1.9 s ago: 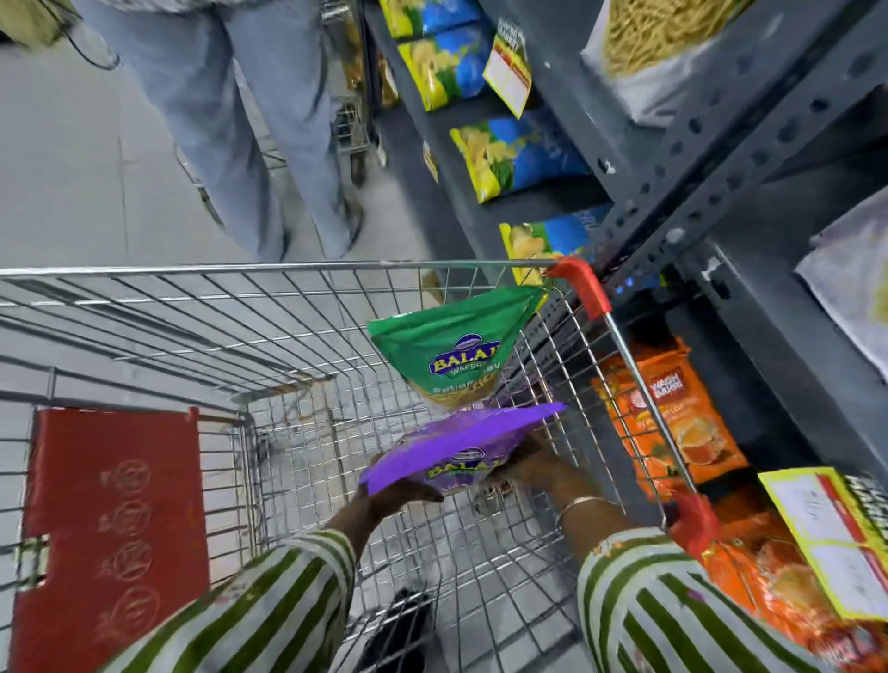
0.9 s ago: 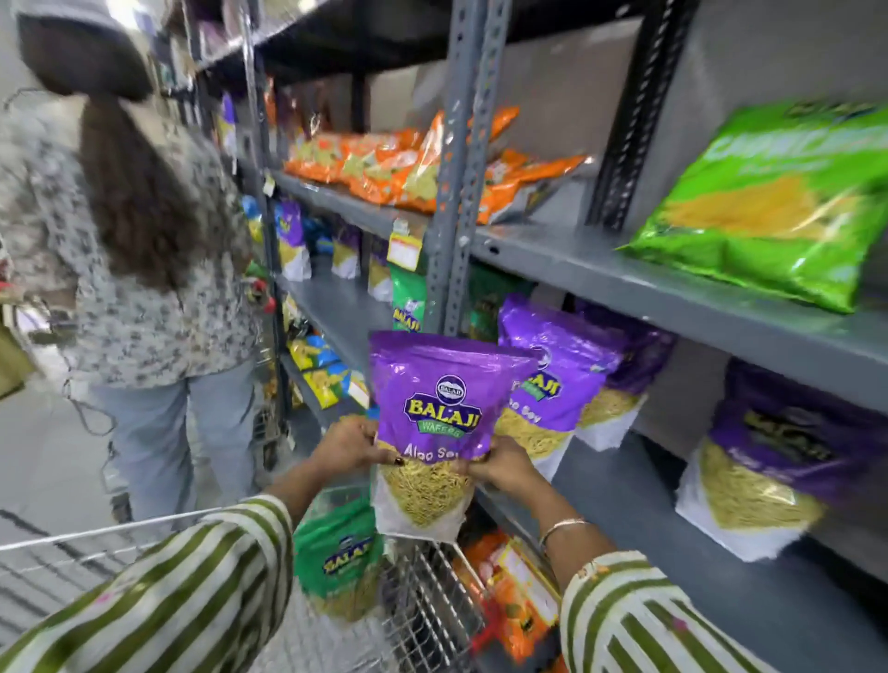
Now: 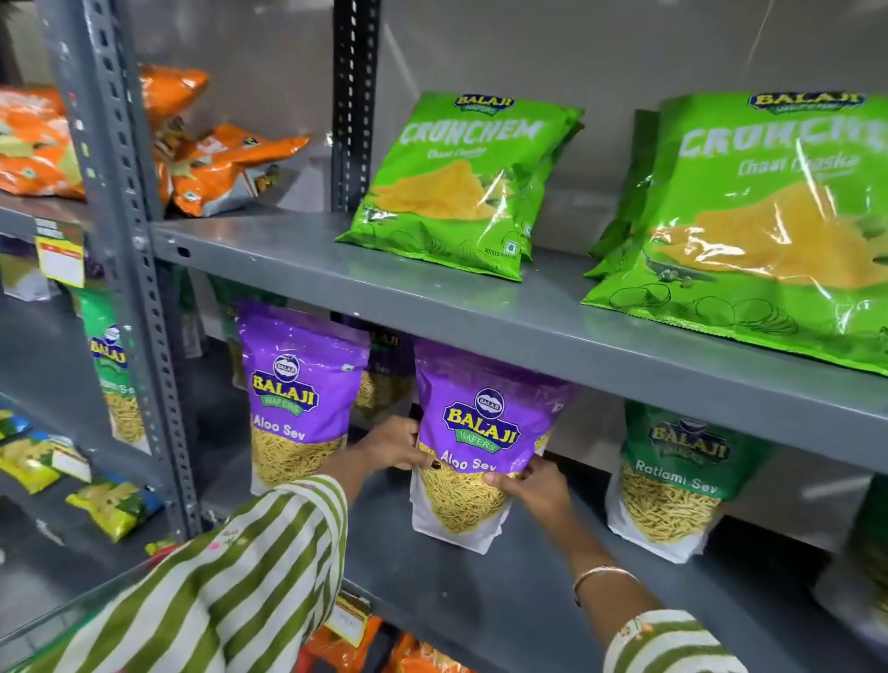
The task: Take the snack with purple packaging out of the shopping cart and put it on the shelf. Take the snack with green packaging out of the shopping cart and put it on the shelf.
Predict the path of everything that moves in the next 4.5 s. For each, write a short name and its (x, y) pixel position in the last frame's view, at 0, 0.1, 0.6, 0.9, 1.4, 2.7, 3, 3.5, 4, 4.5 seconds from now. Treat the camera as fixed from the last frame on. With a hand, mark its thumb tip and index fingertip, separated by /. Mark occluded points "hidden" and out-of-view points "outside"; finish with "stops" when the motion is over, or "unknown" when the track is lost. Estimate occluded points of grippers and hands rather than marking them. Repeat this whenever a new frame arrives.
green Balaji Ratlami Sev pouch: hidden hidden hidden hidden outside (148, 533) (361, 486) (654, 531) (707, 545) (710, 545)
left hand: (428, 469)/(427, 452) (429, 471)/(429, 454) (404, 479)/(402, 458) (212, 592)/(211, 610) outside (128, 623)/(122, 575) (319, 563)/(323, 511) (590, 578)/(570, 538) (632, 586)/(621, 549) (654, 612)/(640, 573)
right hand: (477, 485)/(495, 462) (476, 487)/(497, 467) (485, 515)/(512, 524) (335, 567)/(365, 576) outside (195, 598)/(222, 536) (381, 574)/(395, 515) (681, 617)/(684, 567) (730, 612)/(736, 580) (712, 649)/(715, 597)

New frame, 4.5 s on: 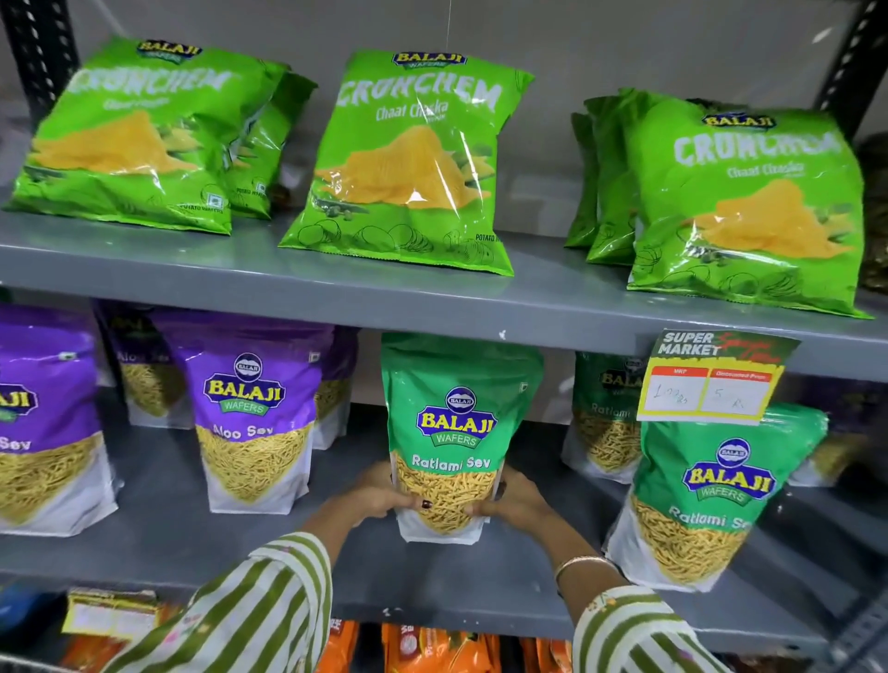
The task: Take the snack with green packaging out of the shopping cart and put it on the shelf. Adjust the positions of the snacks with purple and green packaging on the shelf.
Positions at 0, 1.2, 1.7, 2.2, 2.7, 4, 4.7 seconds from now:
purple Balaji Aloo Sev pouch: (250, 413) (250, 413) (240, 430) (223, 447) (242, 438) (240, 438) (248, 436)
green Balaji Ratlami Sev pouch: (451, 437) (460, 454) (460, 454) (460, 454) (460, 454) (456, 455) (495, 456)
left hand: (424, 504)/(421, 479) (228, 488)/(201, 461) (220, 504)/(220, 463) (216, 516)/(215, 467) (223, 508)/(219, 464) (430, 544)/(410, 503) (212, 516)/(204, 470)
right hand: (464, 517)/(475, 479) (282, 489)/(314, 462) (233, 500)/(279, 457) (276, 356)/(284, 347) (230, 496)/(282, 463) (471, 562)/(487, 537) (251, 523)/(293, 477)

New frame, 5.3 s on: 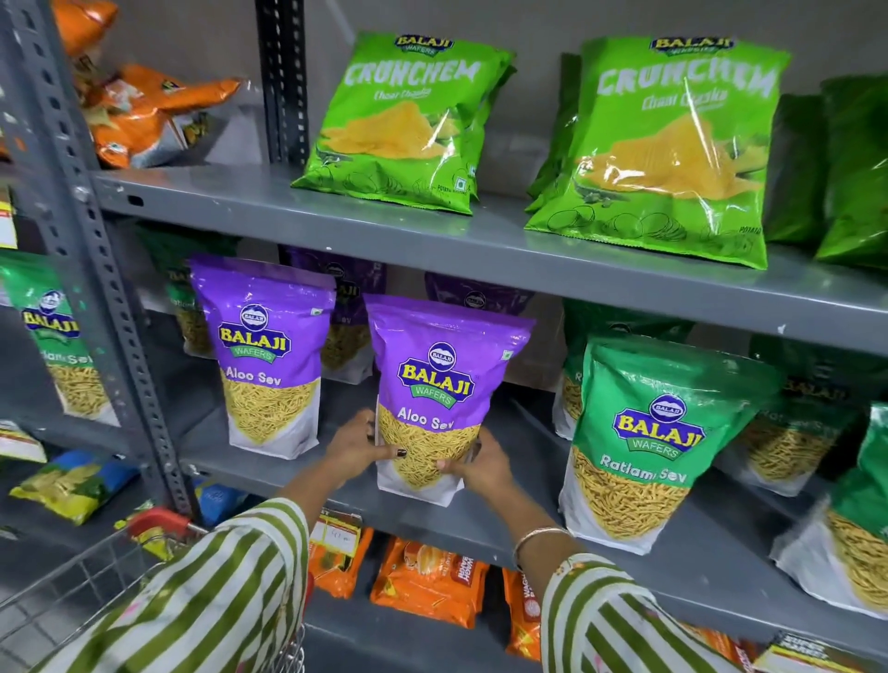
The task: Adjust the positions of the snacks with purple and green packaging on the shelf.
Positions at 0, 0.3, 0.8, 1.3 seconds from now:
left hand: (400, 452)/(382, 429) (401, 451)/(384, 432) (314, 424)/(272, 405) (260, 414)/(233, 386)
right hand: (429, 466)/(458, 435) (435, 464)/(461, 434) (359, 463)/(398, 430) (284, 419)/(310, 405)

